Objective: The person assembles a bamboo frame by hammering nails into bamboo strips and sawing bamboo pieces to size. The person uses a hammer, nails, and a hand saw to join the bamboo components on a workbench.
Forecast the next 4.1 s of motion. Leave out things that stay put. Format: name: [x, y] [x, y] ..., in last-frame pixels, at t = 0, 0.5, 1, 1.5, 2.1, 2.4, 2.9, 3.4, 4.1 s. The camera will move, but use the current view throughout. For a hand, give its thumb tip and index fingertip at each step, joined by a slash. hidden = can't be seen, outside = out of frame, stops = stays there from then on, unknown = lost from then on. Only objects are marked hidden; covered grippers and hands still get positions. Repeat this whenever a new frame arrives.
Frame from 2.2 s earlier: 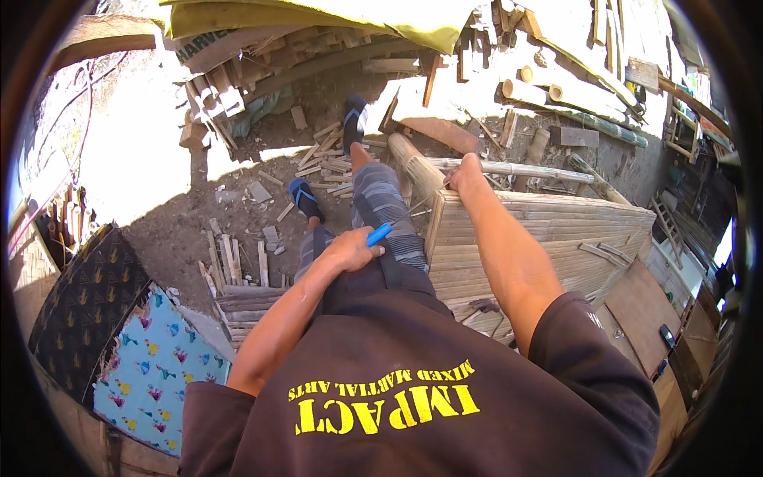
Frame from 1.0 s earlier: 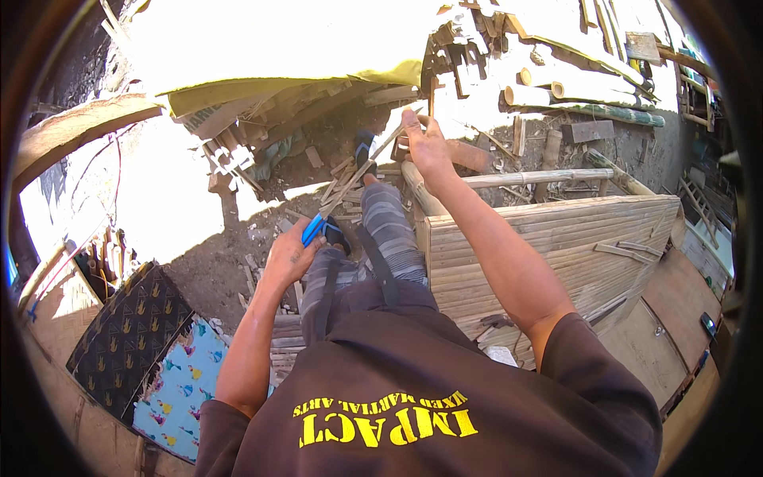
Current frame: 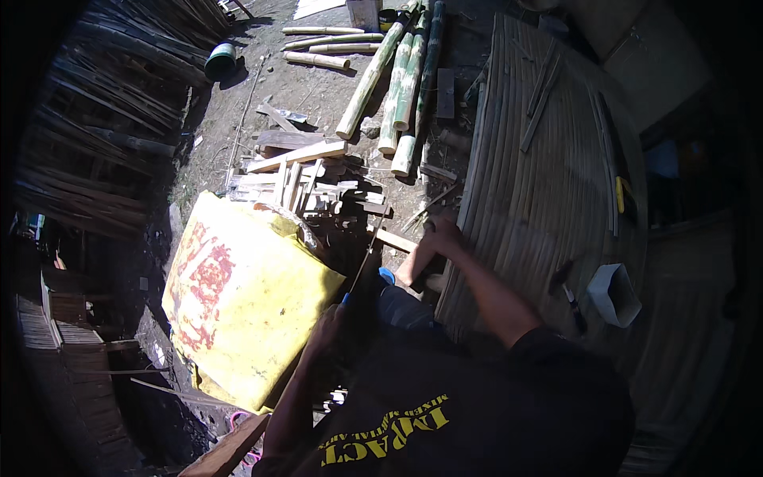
blue-handled machete: [364, 262] [414, 170] [464, 78] [492, 64] [500, 29] [499, 30] [493, 30] stops
left hand: [342, 301]/[344, 310] [401, 191]/[399, 200] [432, 100]/[429, 93] [456, 71]/[460, 61] [491, 32]/[487, 29] [492, 33]/[486, 30] [482, 30]/[480, 27] stops
right hand: [428, 227]/[430, 226] [451, 210]/[450, 212] [484, 105]/[478, 112] [518, 57]/[517, 66] [510, 20]/[515, 28] [506, 22]/[508, 28] [509, 25]/[510, 28] [515, 20]/[518, 23] [515, 21]/[522, 25]

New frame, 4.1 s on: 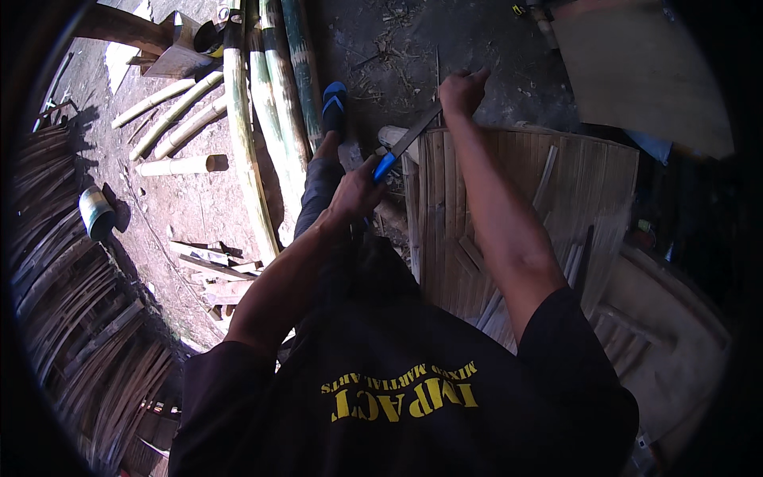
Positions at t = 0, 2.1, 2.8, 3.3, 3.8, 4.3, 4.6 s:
blue-handled machete: [410, 137] [377, 154] [392, 161] [412, 171] [410, 171] [391, 159] [398, 164]
left hand: [384, 199]/[381, 175] [362, 218]/[356, 198] [374, 207]/[376, 201] [379, 205]/[379, 205] [385, 194]/[376, 208] [368, 187]/[355, 198] [370, 195]/[364, 196]
right hand: [465, 80]/[478, 76] [450, 151]/[450, 156] [431, 91]/[439, 101] [453, 118]/[452, 126] [453, 130]/[449, 135] [438, 117]/[434, 118] [444, 125]/[438, 127]

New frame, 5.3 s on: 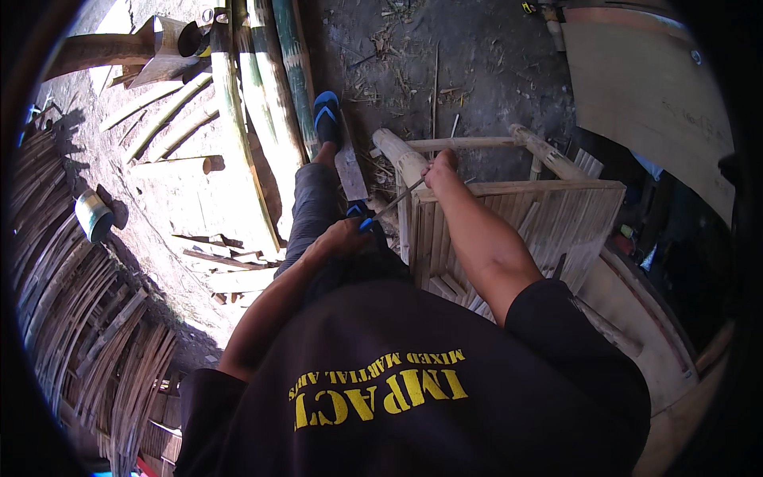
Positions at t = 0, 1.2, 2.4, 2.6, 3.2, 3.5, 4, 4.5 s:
blue-handled machete: [397, 199] [390, 149] [602, 162] [607, 178] [605, 182] [608, 185] stops
left hand: [372, 234]/[360, 233] [352, 182]/[340, 162] [599, 128]/[611, 133] [606, 145]/[617, 150] [599, 157]/[608, 153] [604, 167]/[608, 163] [605, 171]/[608, 164] [607, 174]/[610, 169]
right hand: [443, 152]/[436, 156] [399, 181]/[410, 182] [607, 196]/[598, 198] [611, 213]/[603, 219] [612, 208]/[606, 213] stops

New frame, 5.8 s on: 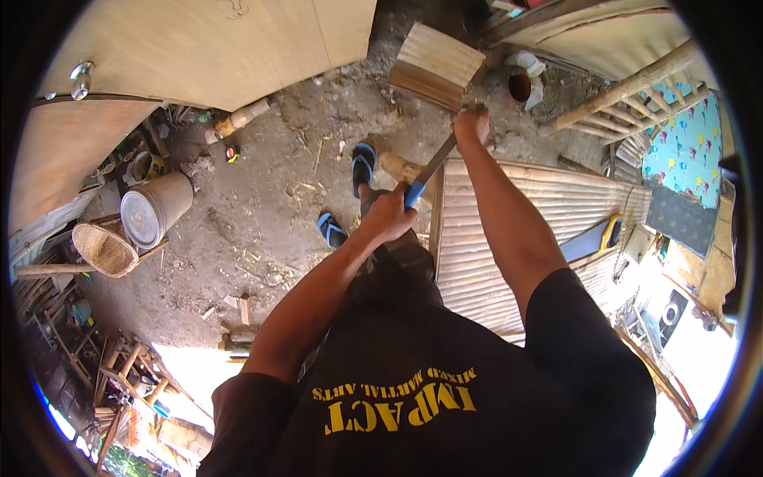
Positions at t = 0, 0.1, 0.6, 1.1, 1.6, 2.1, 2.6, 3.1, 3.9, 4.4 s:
blue-handled machete: [434, 165] [429, 167] [422, 182] [435, 191] [437, 197] [435, 193] [398, 171] [431, 185] [387, 181] [513, 196]
left hand: [410, 211]/[407, 194] [406, 206]/[402, 188] [390, 213]/[379, 202] [404, 216]/[397, 208] [410, 218]/[402, 212] [407, 215]/[401, 206] [369, 204]/[359, 192] [400, 212]/[391, 201] [367, 219]/[361, 210] [441, 189]/[442, 166]
right hand: [471, 104]/[474, 108] [471, 102]/[474, 109] [464, 120]/[460, 125] [474, 125]/[472, 133] [485, 132]/[480, 140] [484, 133]/[478, 138] [444, 99]/[447, 112] [472, 127]/[467, 134] [430, 109]/[435, 116] [569, 198]/[557, 198]

